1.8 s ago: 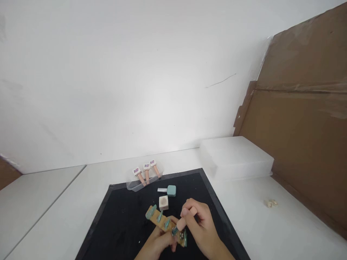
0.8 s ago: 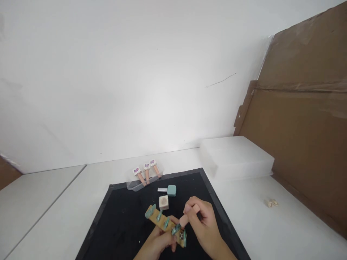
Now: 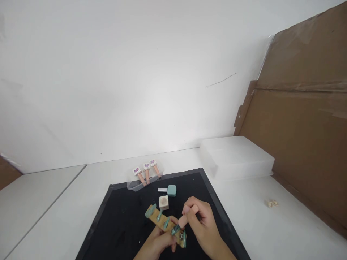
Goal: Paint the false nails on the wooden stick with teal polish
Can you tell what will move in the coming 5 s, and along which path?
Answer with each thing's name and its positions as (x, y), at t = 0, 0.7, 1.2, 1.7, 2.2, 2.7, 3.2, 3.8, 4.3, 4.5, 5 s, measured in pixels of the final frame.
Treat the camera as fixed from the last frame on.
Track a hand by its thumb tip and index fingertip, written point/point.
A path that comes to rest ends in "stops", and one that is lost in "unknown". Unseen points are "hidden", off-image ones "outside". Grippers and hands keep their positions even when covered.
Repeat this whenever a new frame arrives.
pink-handled polish brush: (188, 217) (186, 218) (186, 218) (185, 218) (185, 219) (187, 215) (187, 215) (191, 211) (189, 214) (190, 212) (188, 215)
right hand: (185, 205)/(187, 220) (184, 207)/(185, 222) (183, 206)/(184, 220) (183, 208)/(184, 221) (183, 209)/(183, 225) (187, 202)/(186, 216) (185, 200)/(185, 216) (189, 196)/(190, 212) (187, 199)/(187, 215) (188, 197)/(188, 213) (186, 201)/(187, 216)

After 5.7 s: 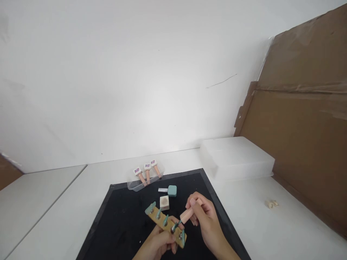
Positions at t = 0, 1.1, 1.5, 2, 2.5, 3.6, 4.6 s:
pink-handled polish brush: (190, 212) (193, 194) (183, 196) (181, 200) (185, 202) (182, 210) (179, 214)
teal false nail: (175, 227) (172, 216) (172, 216) (173, 216) (173, 219) (172, 226) (173, 233)
left hand: (177, 236)/(181, 228) (178, 238)/(182, 228) (176, 241)/(181, 230) (177, 242)/(181, 232) (174, 235)/(176, 230) (174, 241)/(176, 234) (175, 243)/(177, 235)
right hand: (190, 196)/(188, 210) (195, 194)/(186, 190) (179, 216)/(176, 203) (179, 221)/(176, 208) (181, 218)/(177, 216) (181, 223)/(173, 227) (182, 232)/(173, 235)

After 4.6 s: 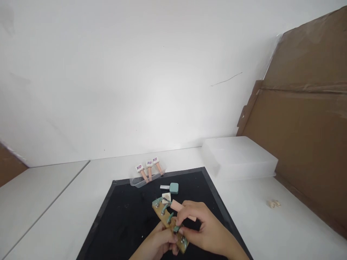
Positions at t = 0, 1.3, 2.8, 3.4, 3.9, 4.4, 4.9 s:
wooden stick with false nails: (170, 225) (168, 223) (160, 217) (163, 220) (164, 222) stops
pink-handled polish brush: (182, 210) (182, 211) (196, 206) (192, 214) (195, 207) (194, 209) (193, 210)
teal false nail: (176, 228) (175, 227) (174, 214) (178, 219) (179, 223) (180, 225) (180, 225)
left hand: (177, 238)/(179, 230) (177, 236)/(178, 229) (177, 215)/(177, 207) (178, 217)/(179, 208) (178, 218)/(180, 210) stops
right hand: (186, 228)/(177, 230) (184, 225)/(177, 232) (201, 200)/(190, 205) (187, 208)/(189, 217) (190, 201)/(194, 210) stops

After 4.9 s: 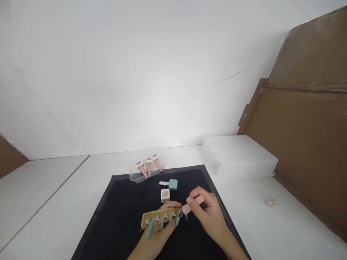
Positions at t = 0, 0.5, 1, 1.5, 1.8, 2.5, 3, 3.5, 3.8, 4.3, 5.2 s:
wooden stick with false nails: (163, 217) (163, 217) (163, 216) (163, 216) (158, 211) (138, 196) (129, 196) (128, 198) (129, 197) (131, 198) (132, 197)
pink-handled polish brush: (192, 205) (191, 206) (190, 203) (189, 201) (195, 187) (186, 192) (164, 189) (183, 182) (185, 188) (183, 194) (180, 188)
white square polish bottle: (165, 195) (165, 195) (165, 195) (165, 195) (165, 195) (165, 195) (163, 199) (178, 188) (179, 195) (177, 204) (178, 199)
teal false nail: (178, 220) (178, 220) (178, 220) (178, 220) (173, 211) (150, 189) (142, 186) (140, 188) (141, 189) (143, 188) (145, 188)
left hand: (178, 214)/(180, 207) (178, 214)/(180, 207) (177, 214)/(181, 209) (177, 214)/(181, 210) (173, 210)/(175, 203) (154, 191)/(155, 197) (147, 190)/(148, 196) (145, 192)/(144, 201) (146, 192)/(145, 200) (147, 192)/(146, 199) (149, 192)/(148, 199)
right hand: (187, 198)/(190, 207) (187, 198)/(190, 207) (190, 197)/(189, 202) (188, 196)/(187, 202) (195, 183)/(194, 184) (184, 192)/(181, 194) (165, 205)/(158, 185) (181, 183)/(179, 177) (180, 189)/(179, 182) (178, 202)/(174, 192) (177, 188)/(175, 187)

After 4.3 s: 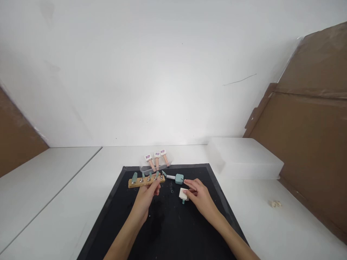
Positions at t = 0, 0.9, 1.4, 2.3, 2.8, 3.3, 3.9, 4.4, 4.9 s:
wooden stick with false nails: (147, 181) (148, 181) (150, 181) (157, 181) (170, 191) (173, 193) (174, 194) stops
pink-handled polish brush: (190, 183) (189, 177) (179, 184) (192, 173) (203, 176) (197, 186) (197, 185) (195, 187) (194, 187)
teal false nail: (157, 174) (158, 174) (161, 175) (167, 177) (179, 191) (182, 197) (183, 197) (184, 200) (185, 201)
left hand: (161, 178)/(159, 184) (162, 178)/(161, 184) (164, 178)/(165, 181) (170, 179)/(170, 186) (181, 194)/(183, 191) (184, 201)/(185, 199) (185, 201)/(186, 198) (185, 205)/(187, 203) (186, 206)/(187, 204)
right hand: (186, 190)/(183, 182) (187, 177)/(184, 177) (177, 183)/(174, 187) (192, 173)/(189, 177) (203, 171)/(202, 175) (195, 182)/(197, 186) (195, 182)/(195, 185) stops

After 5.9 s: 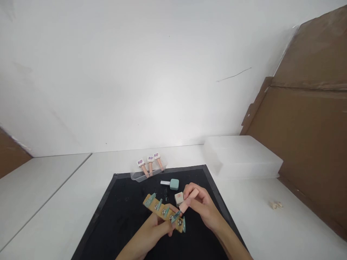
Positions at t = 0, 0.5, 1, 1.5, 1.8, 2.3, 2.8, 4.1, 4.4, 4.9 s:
pink-handled polish brush: (188, 201) (189, 201) (189, 200) (189, 200) (190, 201) (191, 200) (191, 201) (188, 196) (186, 189) (189, 197)
teal false nail: (175, 217) (174, 216) (172, 214) (172, 212) stops
left hand: (179, 224)/(179, 219) (176, 221)/(178, 218) (174, 220)/(175, 215) (173, 219)/(174, 215) (172, 220)/(173, 215) (171, 220)/(173, 213) (171, 220)/(172, 214) (173, 219)/(176, 212) (173, 217)/(177, 212) (172, 216)/(176, 211)
right hand: (186, 197)/(187, 201) (187, 198)/(188, 200) (187, 199)/(188, 201) (187, 201)/(187, 202) (189, 201)/(188, 202) (190, 202)/(190, 203) (189, 202)/(189, 204) (194, 182)/(183, 186) (195, 184)/(183, 183) (191, 189)/(183, 194)

